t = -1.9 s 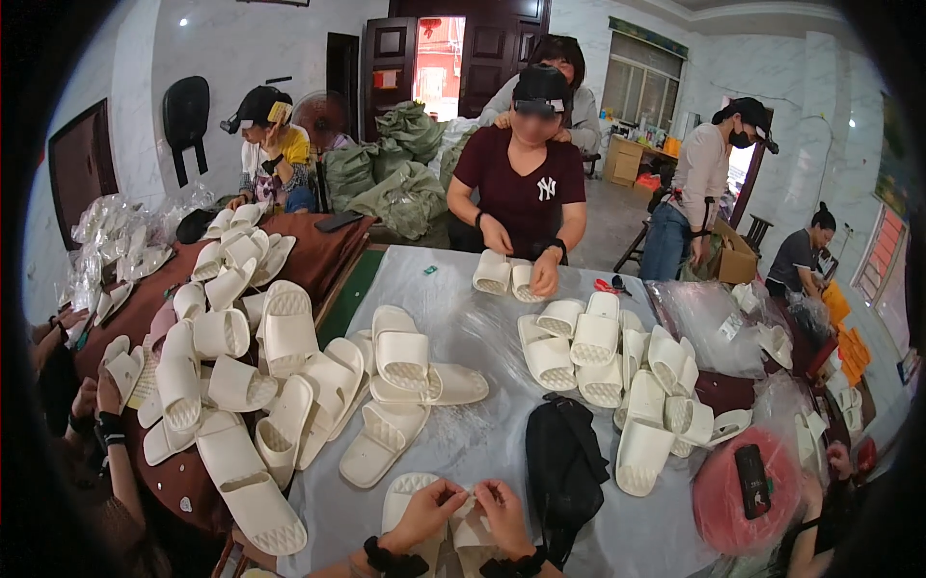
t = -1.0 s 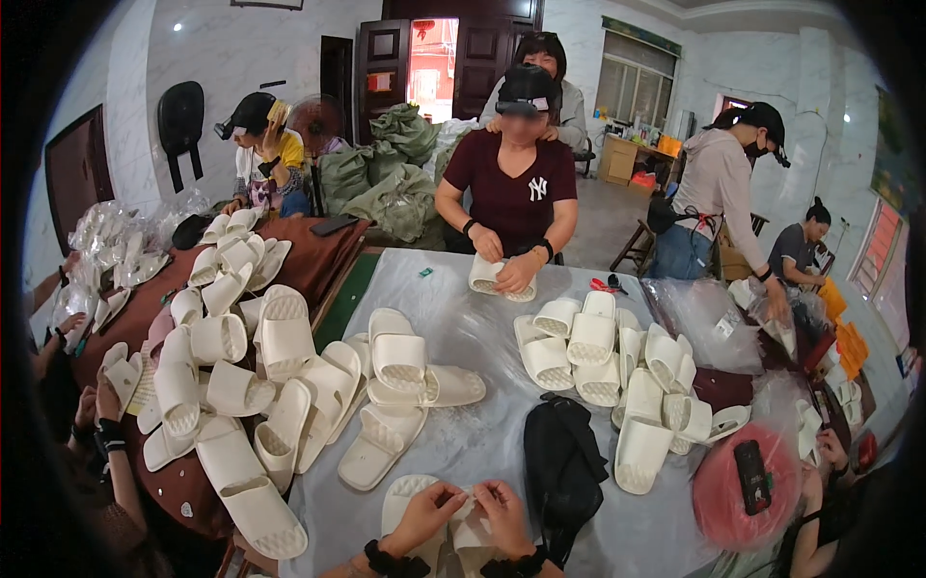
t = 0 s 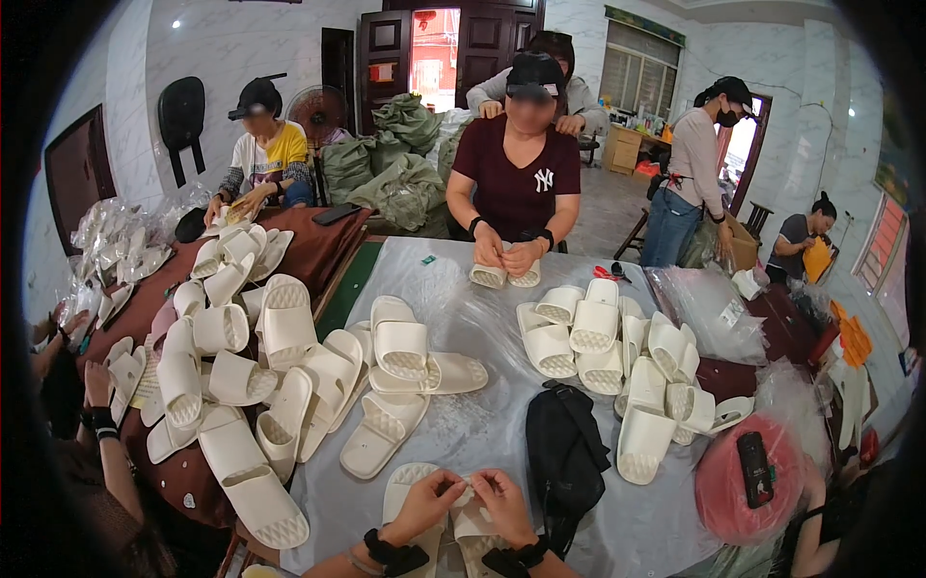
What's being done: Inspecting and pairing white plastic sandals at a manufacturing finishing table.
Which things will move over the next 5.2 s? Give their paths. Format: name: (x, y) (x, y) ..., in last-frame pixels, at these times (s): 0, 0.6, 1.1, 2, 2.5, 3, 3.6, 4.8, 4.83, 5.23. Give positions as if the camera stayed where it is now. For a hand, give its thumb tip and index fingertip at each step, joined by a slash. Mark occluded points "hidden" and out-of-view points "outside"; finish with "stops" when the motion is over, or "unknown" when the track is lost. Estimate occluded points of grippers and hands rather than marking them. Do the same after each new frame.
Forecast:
pair of white sandals: (449, 525) (448, 525) (451, 524) (417, 528) (683, 348) (706, 362) stops
white slide sandal: (383, 432) (383, 432) (383, 432) (383, 432) (383, 432) (383, 432) (383, 432) (390, 421) (389, 422) (400, 526)
white slide sandal: (435, 374) (435, 374) (435, 374) (435, 374) (435, 374) (435, 374) (435, 374) (435, 374) (435, 374) (512, 463)
left hand: (465, 487)/(464, 485) (465, 487)/(463, 485) (467, 488)/(465, 486) (395, 505)/(393, 492) (404, 500)/(405, 493) (383, 528)/(381, 519) (380, 508)/(359, 472) (371, 394)/(368, 394) (369, 394)/(366, 394) (372, 491)/(383, 476)
right hand: (479, 478)/(476, 477) (481, 476)/(477, 477) (479, 479)/(475, 480) (495, 502)/(501, 494) (804, 348)/(812, 337) (511, 559)/(508, 553) (462, 565)/(459, 557) (456, 576)/(451, 566) (458, 577)/(452, 566) (504, 524)/(481, 514)

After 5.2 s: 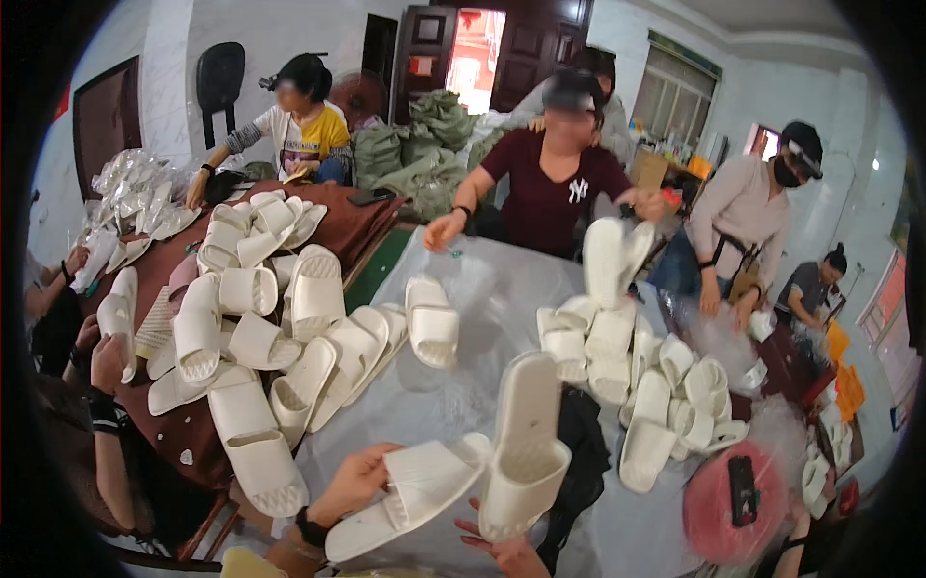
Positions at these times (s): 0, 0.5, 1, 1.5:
white slide sandal: (412, 494) (424, 497) (483, 460) (746, 485)
white slide sandal: (524, 445) (483, 474) (445, 498) (672, 501)
left hand: (387, 459)/(399, 446) (392, 478)/(406, 462) (431, 505)/(425, 480) (486, 545)/(499, 527)
right hand: (506, 507)/(483, 497) (517, 524)/(501, 511) (482, 542)/(497, 521) (656, 546)/(698, 554)

